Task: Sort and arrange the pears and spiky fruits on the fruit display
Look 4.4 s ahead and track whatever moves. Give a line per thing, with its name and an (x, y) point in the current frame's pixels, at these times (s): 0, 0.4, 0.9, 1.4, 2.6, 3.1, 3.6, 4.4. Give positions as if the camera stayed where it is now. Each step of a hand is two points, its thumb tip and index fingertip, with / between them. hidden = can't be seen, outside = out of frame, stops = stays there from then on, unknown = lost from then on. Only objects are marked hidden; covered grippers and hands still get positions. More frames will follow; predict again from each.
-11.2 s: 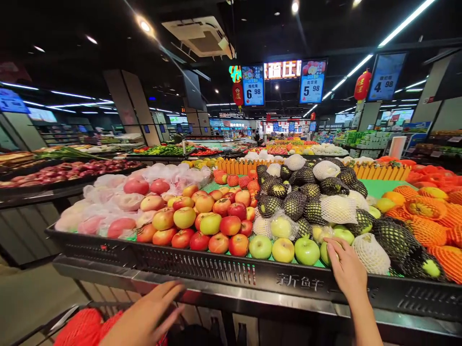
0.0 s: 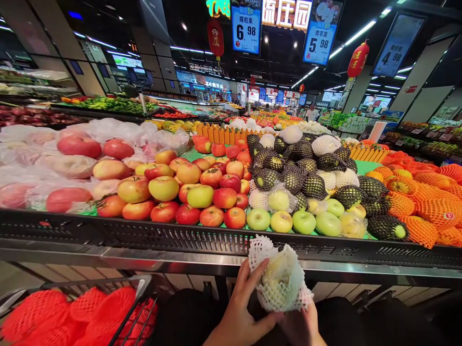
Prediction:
yellow-green pear in clear plastic wrap: (279, 282) (288, 287) (281, 278) (271, 283) (385, 222) (371, 220) (372, 222) (381, 223)
white foam net sleeve: (278, 277) (287, 287) (249, 263) hidden hidden hidden (290, 264) hidden
left hand: (273, 313)/(261, 264) (280, 317)/(265, 303) (241, 263)/(234, 259) (276, 295)/(267, 259) unknown
right hand: (297, 285)/(277, 268) (309, 295)/(282, 276) (275, 294)/(294, 254) (259, 303)/(286, 256) (370, 227)/(395, 210) (369, 225)/(373, 213) (389, 243)/(385, 215) (380, 229)/(386, 212)

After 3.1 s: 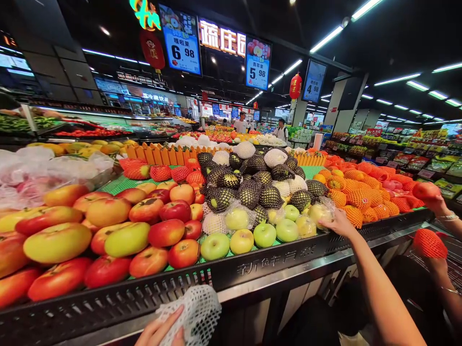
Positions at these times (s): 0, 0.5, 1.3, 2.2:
yellow-green pear in clear plastic wrap: (320, 215) (322, 217) (328, 216) (332, 220)
right hand: (318, 221)/(321, 209) (334, 232)/(330, 208) (328, 222)/(330, 206) (373, 223)/(363, 216)

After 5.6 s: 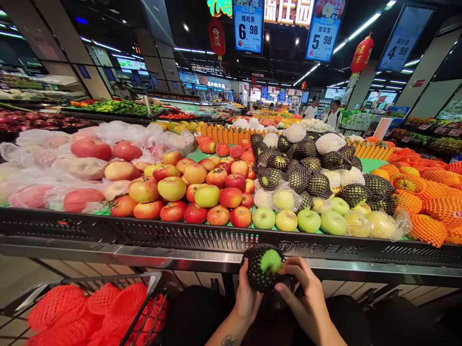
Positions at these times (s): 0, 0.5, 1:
bright green apple in black foam net: (263, 268) (263, 269) (276, 275)
left hand: (247, 258)/(260, 255) (247, 266)/(257, 264) (269, 278)/(272, 265)
right hand: (275, 285)/(277, 272) (275, 284)/(286, 287) (283, 287)/(288, 253)

